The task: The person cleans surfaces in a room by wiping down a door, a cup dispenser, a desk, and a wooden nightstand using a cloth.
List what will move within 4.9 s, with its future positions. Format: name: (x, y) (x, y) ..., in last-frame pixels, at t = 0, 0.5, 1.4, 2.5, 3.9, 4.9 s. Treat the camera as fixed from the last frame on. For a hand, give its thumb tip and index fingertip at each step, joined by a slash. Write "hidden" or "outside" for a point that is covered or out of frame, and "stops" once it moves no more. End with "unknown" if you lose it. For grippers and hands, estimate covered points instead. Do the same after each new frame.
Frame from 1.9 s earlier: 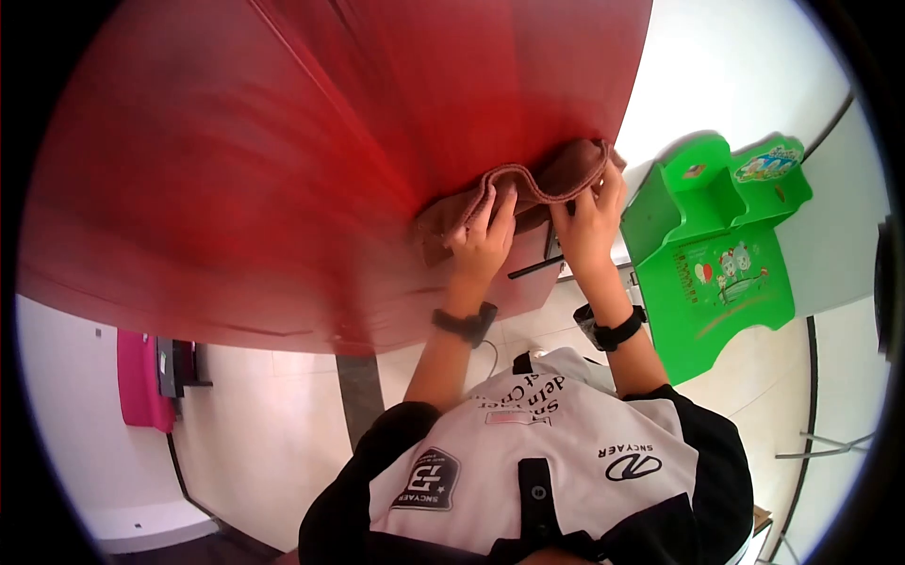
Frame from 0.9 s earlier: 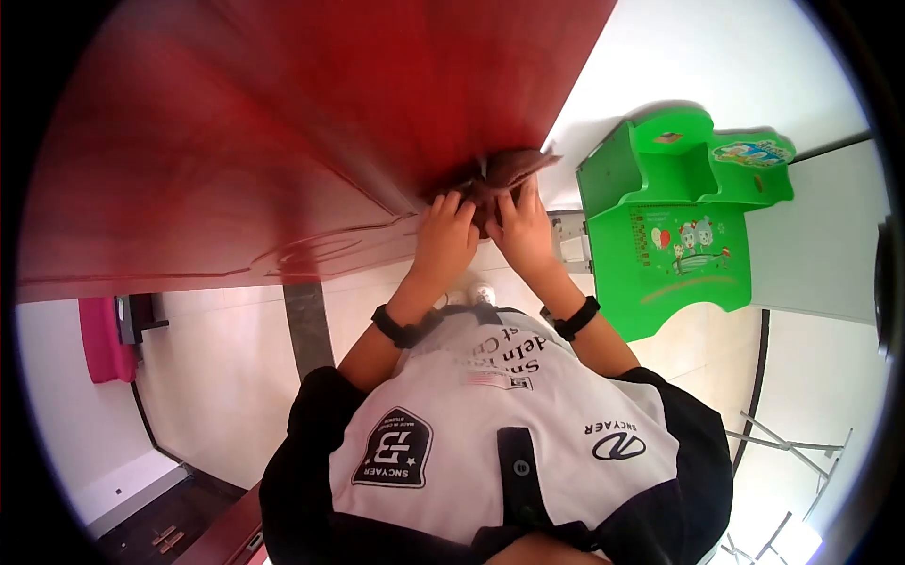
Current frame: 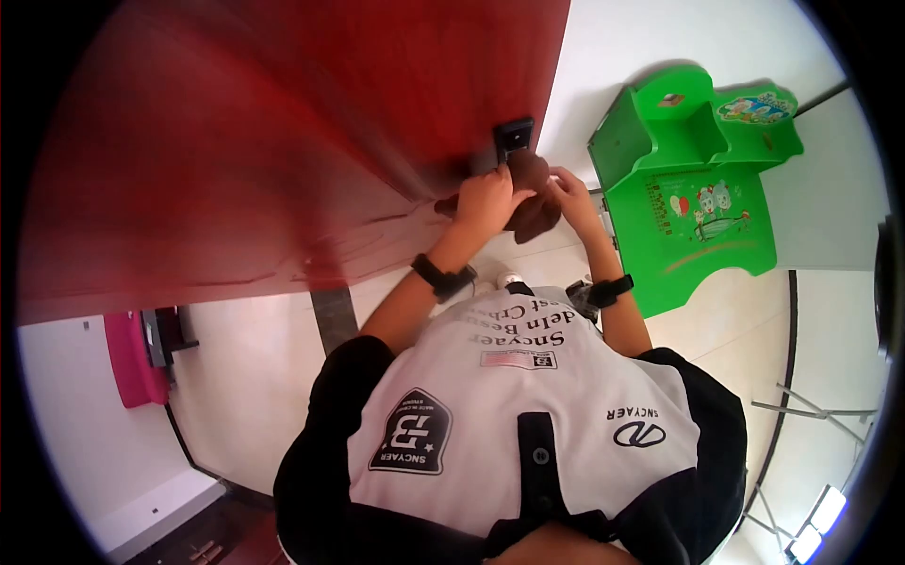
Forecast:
brown cleaning cloth: (526, 195) (523, 182) (521, 200) (503, 204) (460, 232) (471, 202)
left hand: (531, 192)/(502, 184) (523, 181)/(497, 184) (518, 192)/(501, 179) (502, 184)/(502, 184) (439, 228)/(448, 234) (473, 226)/(473, 231)
right hand: (544, 180)/(541, 175) (544, 183)/(554, 162) (529, 159)/(532, 163) (525, 190)/(537, 171) (449, 211)/(472, 187) (479, 212)/(456, 198)

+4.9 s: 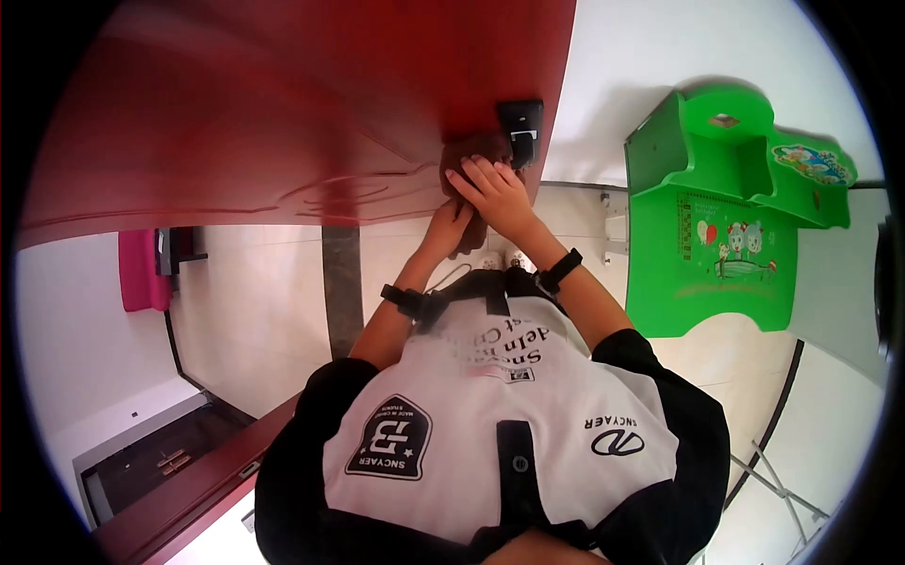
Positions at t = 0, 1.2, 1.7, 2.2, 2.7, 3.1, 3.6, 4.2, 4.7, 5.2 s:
brown cleaning cloth: (471, 177) (412, 503) (405, 518) (390, 537) (389, 542) (384, 545) (378, 542) (378, 525) (344, 513) (349, 503)
left hand: (470, 202)/(471, 206) (445, 508)/(398, 508) (423, 534)/(409, 532) (412, 558)/(407, 554) (406, 559)/(403, 557) (403, 558)/(402, 554) (400, 556)/(395, 551) (388, 547)/(386, 542) (363, 534)/(363, 531) (353, 515)/(345, 512)
right hand: (474, 190)/(450, 171) (398, 499)/(385, 481) (387, 506)/(383, 504) (366, 515)/(366, 516) (363, 522)/(361, 521) (364, 537)/(363, 535) (356, 528)/(355, 528) (363, 503)/(363, 501) (349, 499)/(344, 496) (357, 488)/(348, 484)

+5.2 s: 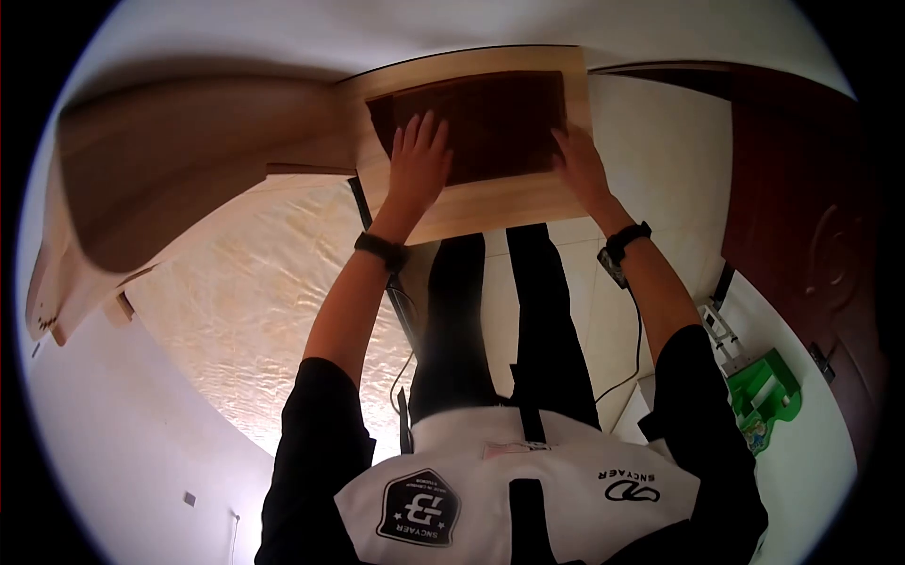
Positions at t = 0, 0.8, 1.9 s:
brown cleaning cloth: (474, 127) (484, 202) (518, 155)
left hand: (450, 151)/(445, 122) (476, 231)/(472, 201) (532, 183)/(550, 153)
right hand: (554, 154)/(553, 128) (506, 212)/(505, 183) (556, 182)/(566, 167)

